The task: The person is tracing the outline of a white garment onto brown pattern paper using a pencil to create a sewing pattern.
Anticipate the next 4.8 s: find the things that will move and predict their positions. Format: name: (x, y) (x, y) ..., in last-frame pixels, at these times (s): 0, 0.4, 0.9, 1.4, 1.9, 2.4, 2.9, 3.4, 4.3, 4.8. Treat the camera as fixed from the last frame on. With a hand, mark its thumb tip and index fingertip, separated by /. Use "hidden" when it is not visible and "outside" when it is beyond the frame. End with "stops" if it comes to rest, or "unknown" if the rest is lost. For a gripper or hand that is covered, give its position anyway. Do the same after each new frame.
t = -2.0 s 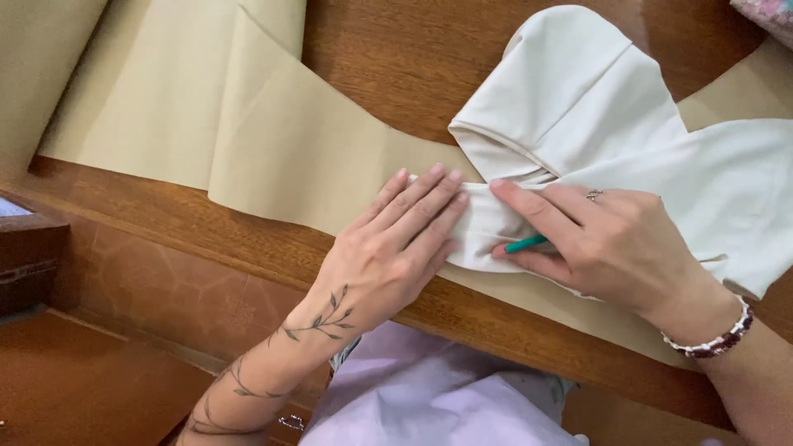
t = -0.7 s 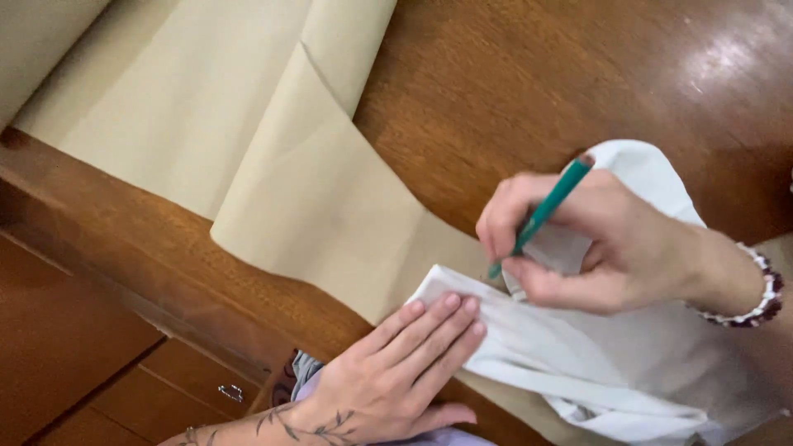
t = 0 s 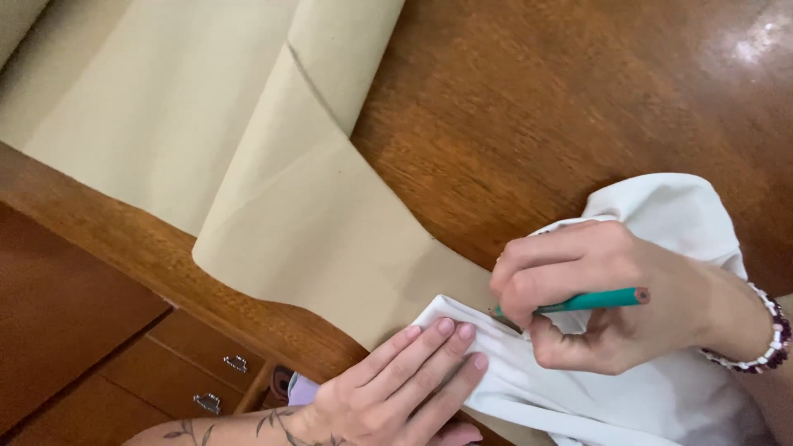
green pencil: (570, 302) (567, 296) (549, 290) (569, 271) (523, 354) (456, 320) (459, 315) (459, 317) (452, 327) outside
white top with straps: (619, 341) (619, 341) (619, 341) (619, 341) (619, 341) (619, 341) (619, 341) (619, 341) (619, 341) (663, 309)
left hand: (479, 442)/(481, 355) (475, 436)/(478, 355) (472, 431)/(477, 356) (466, 442)/(468, 369) outside/(408, 399) (402, 437)/(398, 384) (404, 433)/(407, 373) (402, 421)/(408, 373) (402, 431)/(415, 394) (401, 443)/(409, 412)
right hand: (531, 309)/(535, 327) (518, 304)/(522, 325) (497, 311)/(498, 312) (511, 300)/(513, 314) (456, 375)/(459, 380) (416, 338)/(413, 353) (419, 337)/(417, 352) (422, 338)/(419, 353) (416, 348)/(393, 338) (768, 391)/(733, 340)

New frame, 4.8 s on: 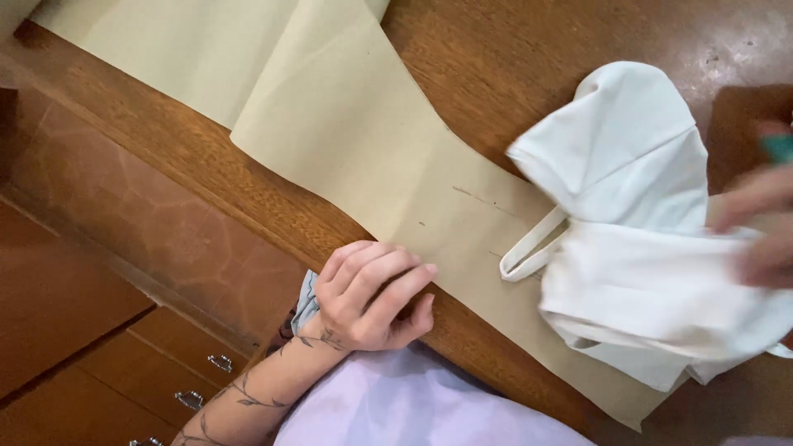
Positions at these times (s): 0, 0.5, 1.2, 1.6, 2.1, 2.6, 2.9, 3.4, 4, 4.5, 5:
green pencil: (777, 146) (622, 168) (485, 163) (495, 169) (505, 178) (517, 186) (517, 191) (518, 195) (518, 179) (486, 174) (498, 178)
left hand: (425, 291)/(430, 268) (455, 325)/(454, 284) (443, 317)/(452, 279) (443, 318)/(452, 280) (446, 322)/(454, 285) (449, 324)/(456, 288) (448, 324)/(454, 293) (447, 325)/(454, 299) (426, 262)/(422, 266) (386, 207)/(383, 219) (388, 202)/(383, 222)
right hand: (737, 273)/(705, 238) (745, 274)/(644, 228) (458, 195)/(453, 199) (481, 198)/(471, 210) (499, 208)/(487, 221) (518, 217)/(506, 231) (519, 223)/(509, 235) (524, 227)/(517, 237) (496, 214)/(498, 219) (459, 205)/(464, 209) (478, 210)/(477, 219)

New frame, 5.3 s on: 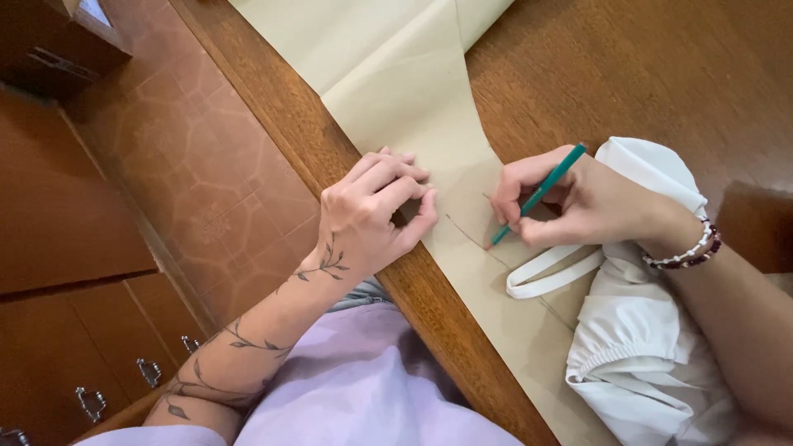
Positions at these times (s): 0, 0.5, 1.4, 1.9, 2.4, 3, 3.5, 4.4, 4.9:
green pencil: (537, 197) outside outside outside outside (677, 357) (703, 376) outside outside
white top with straps: (638, 295) (638, 295) (638, 295) (645, 326) (629, 343) (602, 310) (606, 303) (618, 313) (625, 306)
left hand: (428, 185)/(419, 199) (435, 185)/(426, 193) (598, 307)/(589, 294) (744, 321)/(738, 307) (691, 298)/(684, 308) (467, 204)/(487, 224) (458, 228)/(449, 226) (497, 281)/(509, 268) (490, 325)/(498, 260)
right hand: (529, 230)/(519, 232) (713, 157)/(699, 164) outside (743, 359)/(753, 398) (714, 393)/(705, 388) (611, 320)/(624, 319) (649, 333)/(662, 321) (732, 402)/outside (743, 398)/(771, 405)

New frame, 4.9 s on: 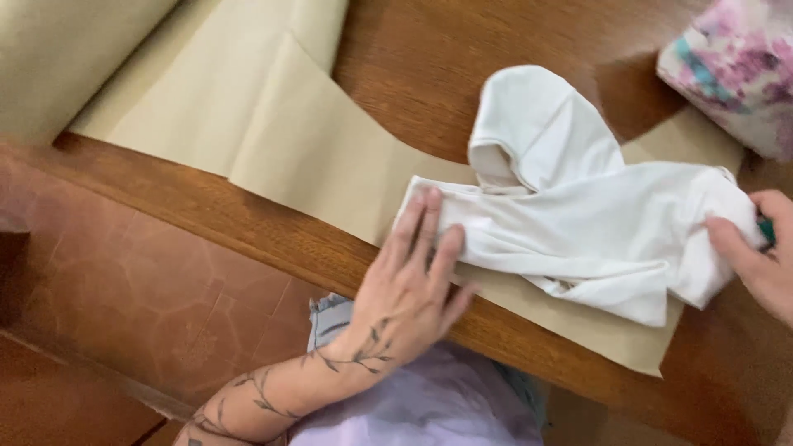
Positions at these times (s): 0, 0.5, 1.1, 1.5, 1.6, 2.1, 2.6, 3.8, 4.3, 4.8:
green pencil: (767, 230) (733, 233) (524, 150) (275, 52) (336, 70) (491, 167) (457, 158) (444, 159) (465, 153) (445, 175)
white top with straps: (582, 204) (570, 206) (469, 107) (289, 146) (289, 140) (319, 129) (315, 128) (316, 124) (316, 125) (288, 122)
left hand: (482, 282)/(458, 225) (511, 325)/(450, 198) (434, 261)/(414, 258) (422, 254)/(402, 268) (420, 253)/(401, 267) (443, 249)/(407, 257) (435, 233)/(398, 234) (407, 228)/(397, 234) (414, 248)/(332, 188) (321, 164)/(297, 139)
right hand: (708, 224)/(730, 217) (671, 246)/(713, 225) (480, 7)/(469, 40) (228, 74)/(256, 54) (303, 85)/(317, 52) (455, 200)/(440, 176) (435, 197)/(415, 185) (429, 184)/(400, 159) (447, 167)/(418, 164) (447, 166)/(413, 153)

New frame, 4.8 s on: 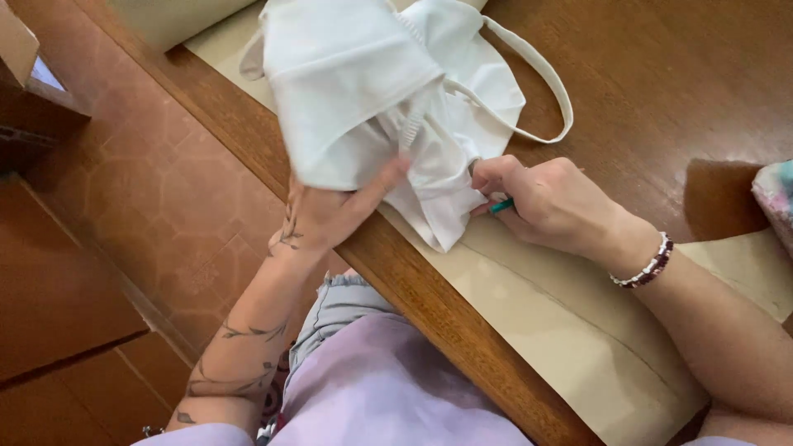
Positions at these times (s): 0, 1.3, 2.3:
green pencil: (506, 204) (471, 180) (489, 164)
left hand: (405, 155)/(388, 123) (435, 219)/(407, 205) (434, 178)/(413, 176)
right hand: (509, 197)/(485, 173) (464, 204)/(455, 168) (460, 207)/(467, 152)

